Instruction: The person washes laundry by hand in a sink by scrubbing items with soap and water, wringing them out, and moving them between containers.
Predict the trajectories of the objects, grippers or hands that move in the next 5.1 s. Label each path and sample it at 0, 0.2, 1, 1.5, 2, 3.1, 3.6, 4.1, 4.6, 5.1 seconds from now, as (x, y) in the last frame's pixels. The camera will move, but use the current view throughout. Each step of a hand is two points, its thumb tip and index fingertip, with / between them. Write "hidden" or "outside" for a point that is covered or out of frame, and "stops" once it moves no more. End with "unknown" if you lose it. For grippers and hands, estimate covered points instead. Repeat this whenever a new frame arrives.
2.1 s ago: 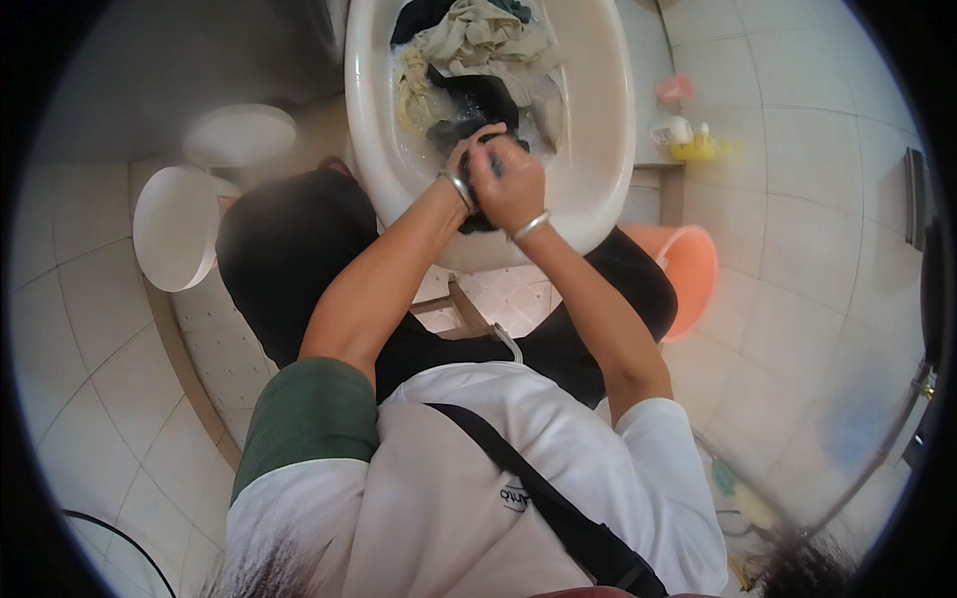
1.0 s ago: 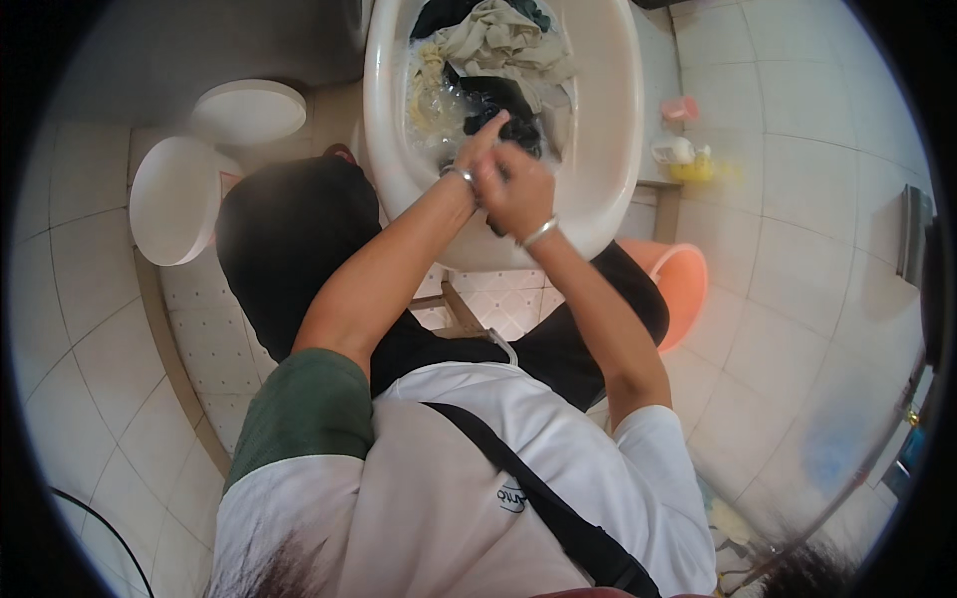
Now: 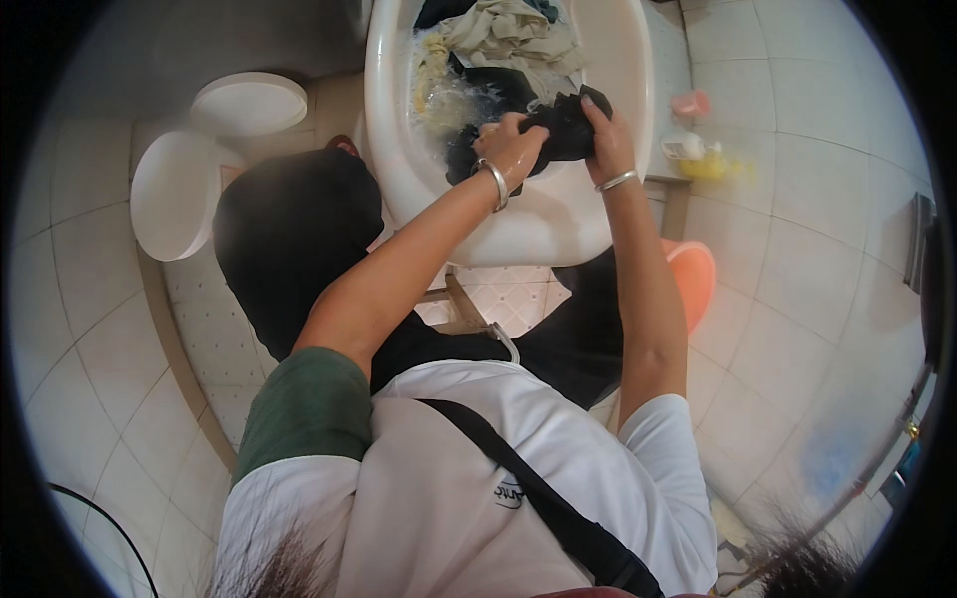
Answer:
black garment: (538, 132) (530, 134) (505, 128) (551, 134) (535, 112) (441, 131) (450, 133) (483, 118) (455, 140) (491, 117)
left hand: (545, 131)/(519, 120) (525, 105)/(546, 142) (544, 138)/(543, 157) (536, 111)/(568, 149) (503, 73)/(508, 71) (457, 143)/(438, 142) (467, 193)/(475, 159) (490, 104)/(473, 90) (462, 190)/(451, 171) (493, 147)/(472, 129)
right hand: (585, 99)/(580, 98) (562, 113)/(565, 113) (561, 128)/(538, 133) (598, 137)/(584, 115) (609, 152)/(592, 123) (495, 127)/(500, 123) (489, 174)/(492, 159) (533, 110)/(529, 106) (496, 137)/(502, 138) (487, 165)/(482, 144)

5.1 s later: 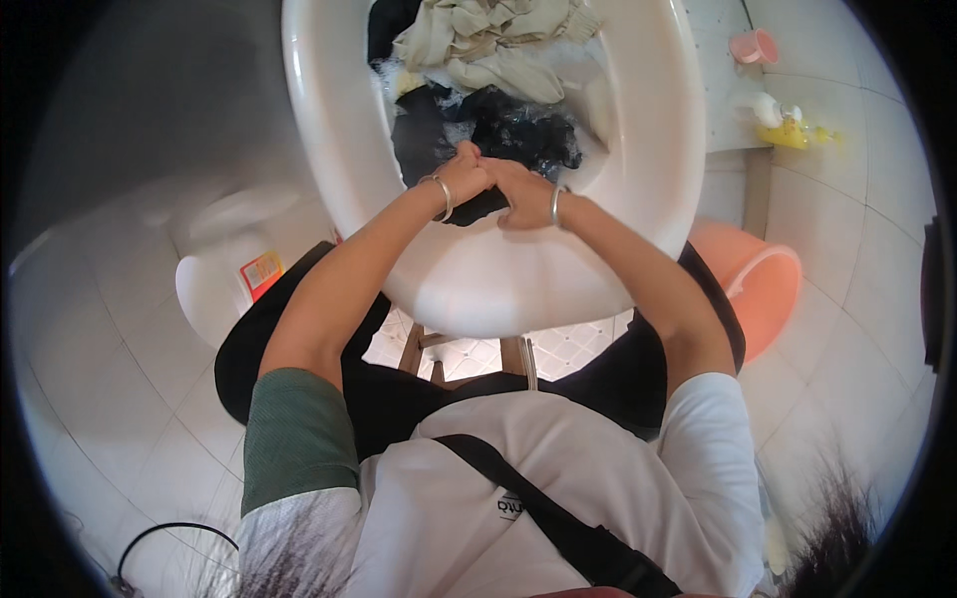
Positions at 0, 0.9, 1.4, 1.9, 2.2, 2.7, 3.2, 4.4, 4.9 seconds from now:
black garment: (486, 142) (517, 136) (534, 141) (504, 149) (521, 135) (467, 110) (519, 143) (522, 136) (595, 107)
left hand: (495, 176)/(475, 154) (337, 135)/(356, 114) (321, 94)/(352, 86) (472, 170)/(426, 44) (536, 241)/(523, 88) (516, 154)/(553, 124) (591, 227)/(620, 203) (578, 139)/(602, 134) (472, 87)/(519, 111)
right hand: (489, 204)/(481, 179) (502, 188)/(479, 160) (469, 137)/(492, 129) (522, 149)/(522, 126) (504, 120)/(505, 76) outside outside (517, 183)/(539, 129) (623, 144)/(640, 75)

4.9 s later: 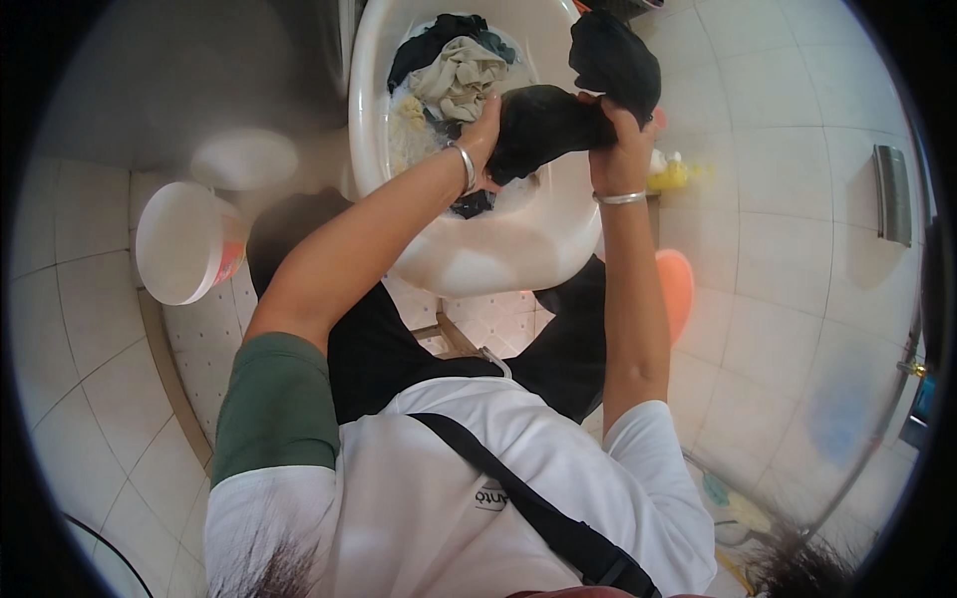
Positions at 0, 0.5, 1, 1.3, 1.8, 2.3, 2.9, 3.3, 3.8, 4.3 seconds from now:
black garment: (571, 112) (574, 128) (564, 143) (542, 135) (555, 117) (570, 98) (542, 139) (649, 190) (659, 285) (659, 285)
left hand: (498, 91)/(501, 127) (536, 76)/(552, 101) (563, 190)/(558, 158) (531, 181)/(515, 162) (524, 63)/(540, 87) (549, 59)/(544, 51) (542, 107)/(541, 98) (508, 126)/(503, 105) (487, 111)/(471, 104) (492, 52)/(486, 59)
right hand: (610, 103)/(615, 81) (629, 112)/(607, 88) (567, 102)/(556, 101) (529, 110)/(535, 103) (588, 70)/(603, 51) (598, 80)/(580, 74) (535, 97)/(532, 88) (678, 171)/(688, 164) (684, 288)/(688, 293) (410, 154)/(408, 138)

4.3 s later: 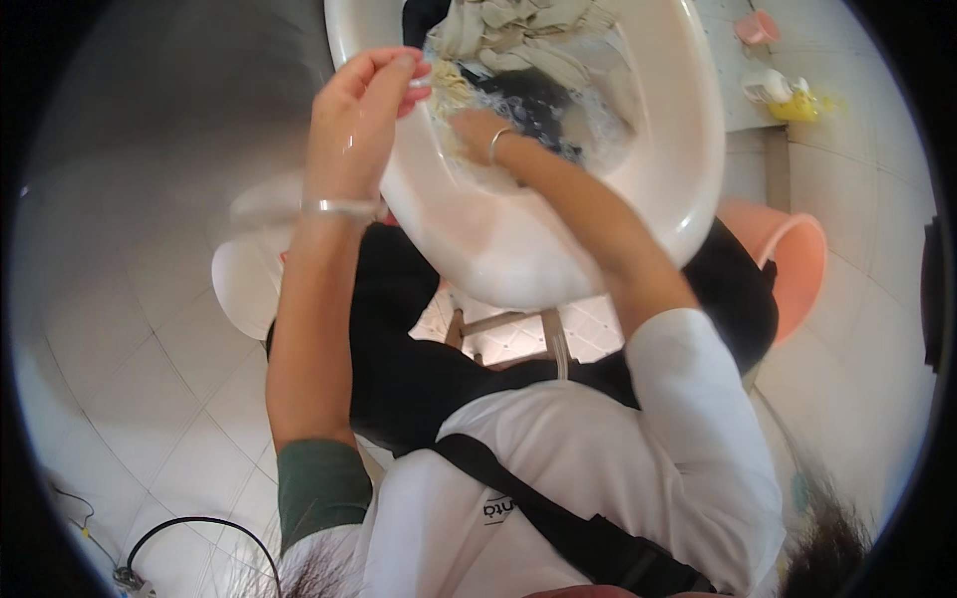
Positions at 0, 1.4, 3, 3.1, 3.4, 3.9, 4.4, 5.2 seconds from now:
pale yellow cloth: (450, 93) (361, 378) (281, 463) (315, 452) (363, 365) (266, 457) (307, 412) (226, 494)
left hand: (404, 57)/(420, 57) (550, 85)/(551, 104) (521, 50)/(545, 74) (529, 50)/(552, 76) (538, 66)/(563, 79) (522, 47)/(550, 61) (541, 56)/(570, 85) (540, 73)/(559, 97)
right hand: (462, 144)/(456, 125) (596, 65)/(565, 72) (507, 76)/(518, 81) (519, 72)/(530, 76) (514, 76)/(530, 78) (531, 58)/(536, 64) (540, 64)/(542, 53) (600, 70)/(566, 67)

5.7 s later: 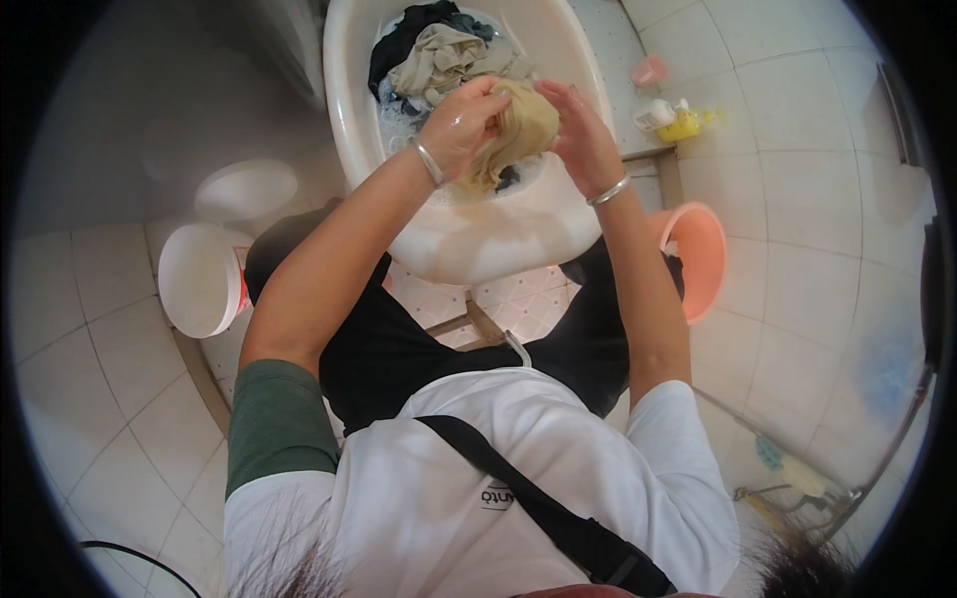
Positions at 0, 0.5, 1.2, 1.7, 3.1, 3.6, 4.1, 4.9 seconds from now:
pale yellow cloth: (514, 132) (497, 134) (503, 152) (513, 141) (487, 131) (455, 172) (410, 169) (417, 184)
left hand: (508, 91)/(520, 91) (490, 77)/(507, 88) (504, 85)/(518, 98) (502, 74)/(524, 91) (439, 75)/(444, 96) (453, 141)/(475, 159) (396, 152)/(379, 159) (397, 145)/(403, 176)
right hand: (565, 96)/(547, 88) (522, 99)/(517, 103) (501, 86)/(501, 104) (552, 78)/(529, 83) (506, 129)/(503, 117) (433, 183)/(442, 168) (437, 185)/(430, 164) (423, 201)/(418, 181)

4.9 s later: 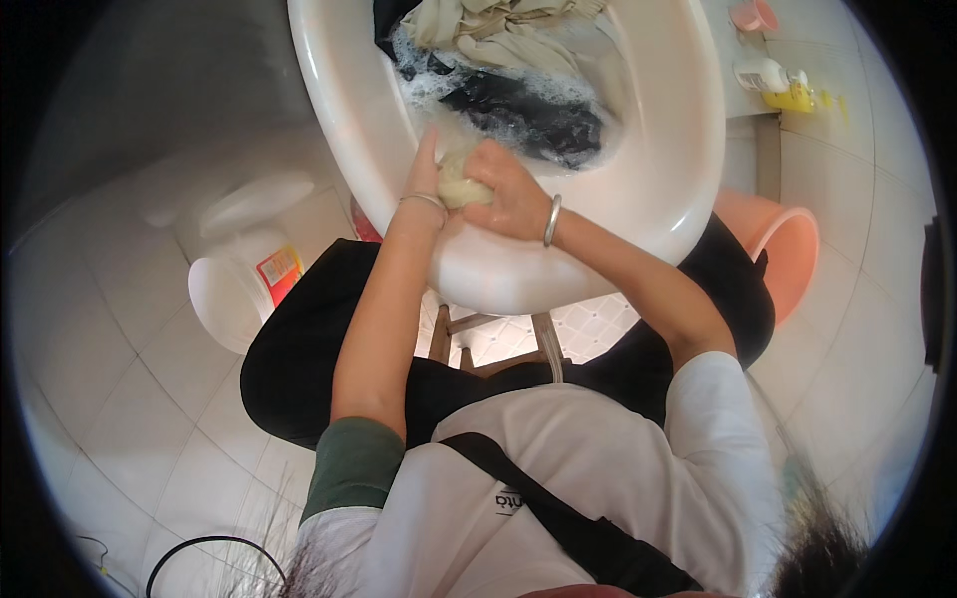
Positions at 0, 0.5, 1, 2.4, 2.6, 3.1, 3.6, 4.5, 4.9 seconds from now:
pale yellow cloth: (462, 176) (458, 176) (473, 147) (461, 151) (474, 143) (466, 196) (534, 178) (540, 132) (575, 145)
left hand: (432, 124)/(449, 149) (444, 144)/(468, 144) (440, 139)/(422, 146) (451, 150)/(433, 153) (455, 145)/(442, 164) (446, 134)/(487, 155) (495, 99)/(530, 116) (599, 174)/(580, 176) (582, 182)/(537, 125)
right hand: (466, 210)/(459, 184) (446, 147)/(458, 143) (514, 142)/(527, 139) (496, 161)/(513, 148) (510, 140)/(524, 129) (450, 263)/(454, 240) (553, 107)/(536, 109) (505, 87)/(499, 89) (603, 77)/(599, 69)

